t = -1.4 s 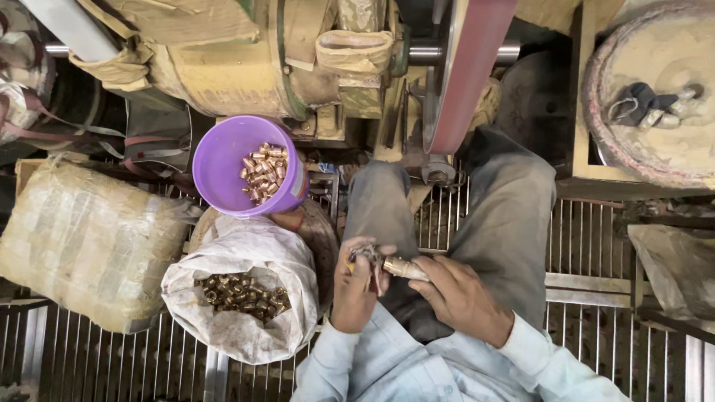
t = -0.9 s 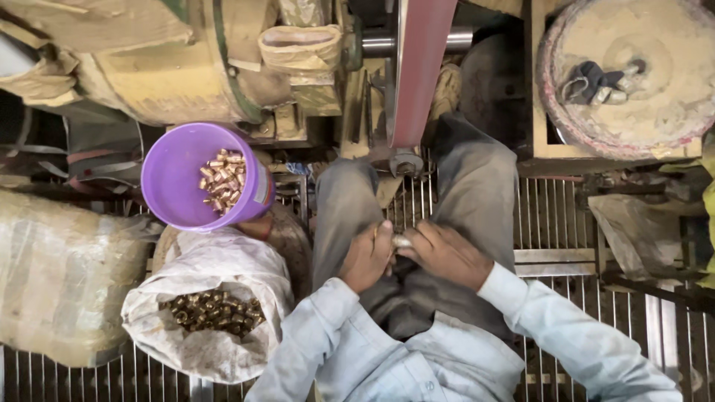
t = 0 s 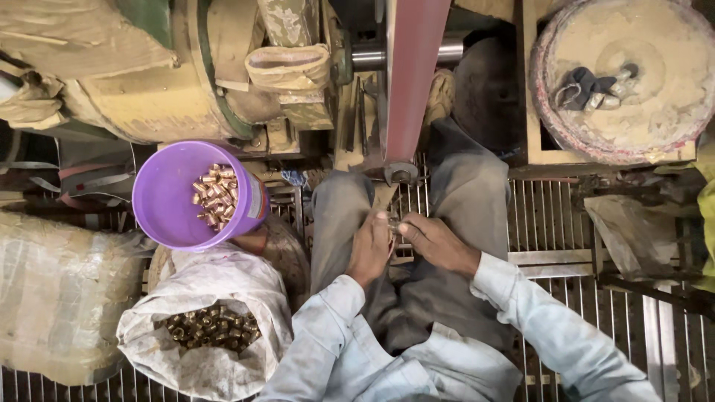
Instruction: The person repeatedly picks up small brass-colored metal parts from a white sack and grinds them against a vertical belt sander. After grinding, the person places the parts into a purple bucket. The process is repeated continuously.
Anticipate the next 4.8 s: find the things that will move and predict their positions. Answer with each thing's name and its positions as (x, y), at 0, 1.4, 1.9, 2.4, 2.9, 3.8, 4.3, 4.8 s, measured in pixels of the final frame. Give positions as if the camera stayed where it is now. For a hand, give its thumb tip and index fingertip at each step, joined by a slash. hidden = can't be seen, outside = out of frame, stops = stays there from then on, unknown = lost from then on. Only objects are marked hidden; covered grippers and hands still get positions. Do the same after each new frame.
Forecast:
tape-wrapped holding tool: (400, 229) (414, 169) (411, 165) (407, 167) (418, 182) (408, 162) stops
rag pad with yellow and red edges: (391, 237) (392, 178) (389, 175) (389, 177) (389, 185) (388, 170) stops
small brass part: (392, 227) (398, 168) (394, 165) (393, 166) (397, 182) (394, 162) stops
left hand: (379, 215)/(387, 224) (399, 176)/(408, 171) (398, 171)/(406, 170) (399, 170)/(406, 170) (401, 189)/(404, 177) (398, 166)/(406, 166) stops
right hand: (402, 228)/(407, 233) (417, 172)/(415, 165) (413, 167)/(415, 165) (410, 164)/(414, 166) (416, 190)/(418, 177) (414, 161)/(412, 160) (420, 169)/(416, 158) (416, 166)/(411, 154)

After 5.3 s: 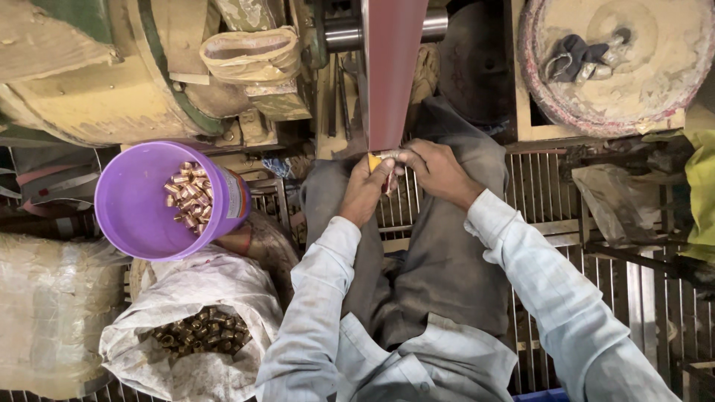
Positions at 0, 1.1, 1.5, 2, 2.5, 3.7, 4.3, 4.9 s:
right hand: (404, 154)/(401, 152) (411, 170)/(405, 155) (407, 161)/(401, 149) (406, 154)/(403, 151) (403, 144)/(405, 164) (407, 158)/(401, 147) (401, 151)/(401, 154) (405, 144)/(416, 169)

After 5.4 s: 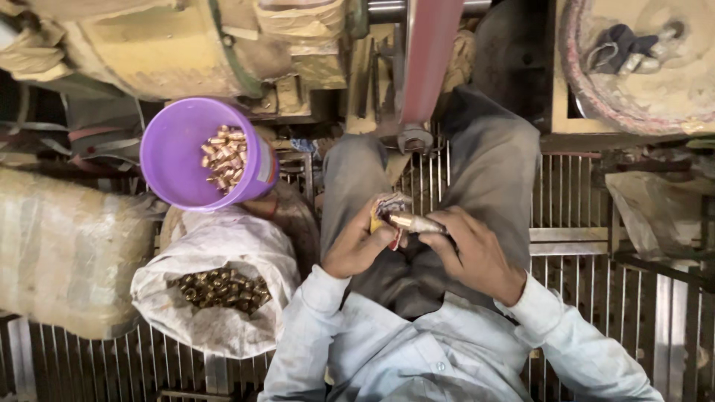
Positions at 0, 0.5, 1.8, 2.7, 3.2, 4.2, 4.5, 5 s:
tape-wrapped holding tool: (426, 226) (378, 259) (384, 264) (386, 265) (379, 267) (415, 254) (414, 240) (413, 222)
rag pad with yellow and red edges: (388, 212) (349, 252) (251, 267) (256, 262) (279, 282) (369, 247) (383, 239) (398, 230)
small brass part: hidden hidden hidden hidden (293, 271) (395, 251) (399, 239) (405, 222)
left hand: (395, 229)/(408, 199) (363, 253)/(360, 245) (264, 265)/(255, 266) (271, 259)/(256, 259) (296, 281)/(290, 262) (374, 246)/(383, 233) (390, 232)/(400, 229) (397, 207)/(402, 218)
right hand: (424, 236)/(431, 215) (378, 264)/(379, 279) (384, 277)/(380, 260) (386, 277)/(384, 258) (381, 281)/(375, 257) (417, 268)/(422, 240) (431, 250)/(421, 228) (425, 233)/(419, 214)

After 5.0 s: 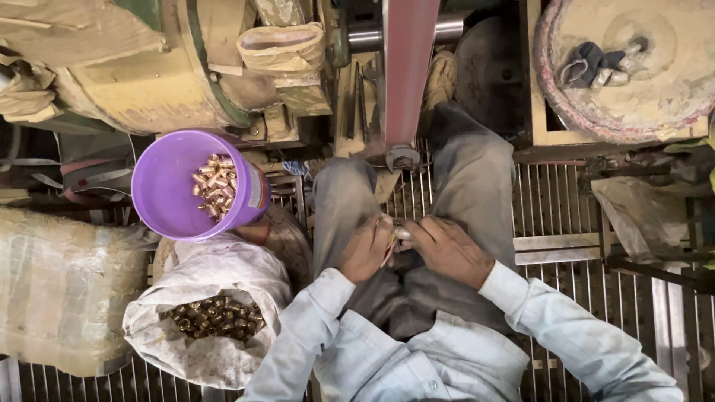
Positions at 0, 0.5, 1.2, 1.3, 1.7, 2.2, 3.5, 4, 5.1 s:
tape-wrapped holding tool: (403, 233) (408, 222) (425, 214) (422, 218) (422, 207) (413, 161) (409, 151) (408, 149) (413, 154)
rag pad with yellow and red edges: (390, 242) (393, 214) (376, 215) (383, 216) (393, 210) (392, 169) (390, 163) stops
small brass part: (395, 233) (400, 220) (404, 212) (403, 217) (403, 206) (398, 161) (394, 154) stops
left hand: (387, 220)/(393, 230) (390, 208)/(392, 211) (374, 218)/(379, 202) (387, 227)/(388, 206) (399, 217)/(401, 198) (401, 169)/(407, 161) (398, 158)/(410, 155) stops
right hand: (416, 243)/(409, 225) (407, 220)/(410, 230) (422, 218)/(422, 219) (420, 223)/(420, 221) (422, 216)/(421, 201) (422, 165)/(416, 152) (417, 156)/(415, 148) (416, 151)/(415, 148) (413, 139)/(419, 160)

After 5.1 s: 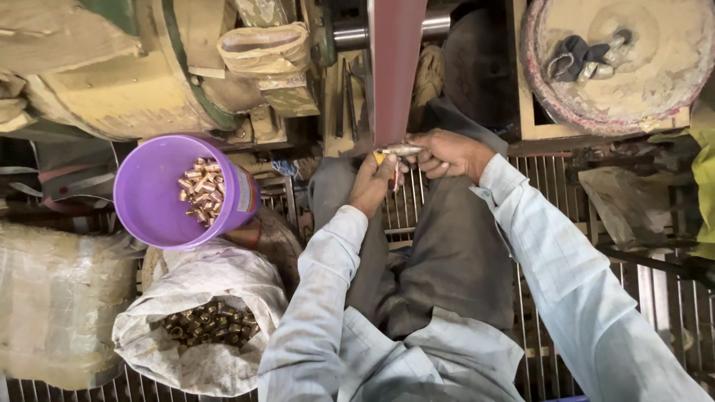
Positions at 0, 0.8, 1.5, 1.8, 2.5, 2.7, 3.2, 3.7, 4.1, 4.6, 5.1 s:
tape-wrapped holding tool: (407, 150) (407, 166) (404, 148) (404, 150) (413, 159) (408, 153) (401, 148) stops
small brass part: (388, 150) (391, 166) (389, 149) (389, 151) (389, 161) (389, 154) stops
left hand: (393, 153)/(403, 153) (396, 176)/(400, 164) (393, 155)/(400, 153) (394, 156)/(401, 154) (397, 171)/(400, 160) (397, 164)/(401, 155) (395, 156)/(402, 153) stops
right hand: (407, 135)/(413, 156) (417, 174)/(413, 158) (411, 150)/(408, 146) (409, 145)/(412, 147) (416, 164)/(415, 149) (413, 156)/(409, 146) (409, 146)/(409, 146) (413, 149)/(410, 141) (412, 152)/(409, 141) (410, 148)/(407, 144) (408, 143)/(412, 160)

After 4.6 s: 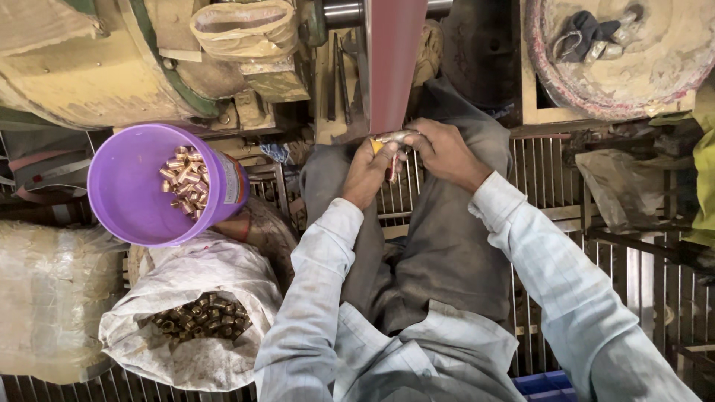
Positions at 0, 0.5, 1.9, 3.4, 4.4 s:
right hand: (407, 135)/(404, 131) (405, 130)/(409, 148) (411, 139)/(409, 135) (409, 137)/(412, 140) (409, 126)/(411, 150)

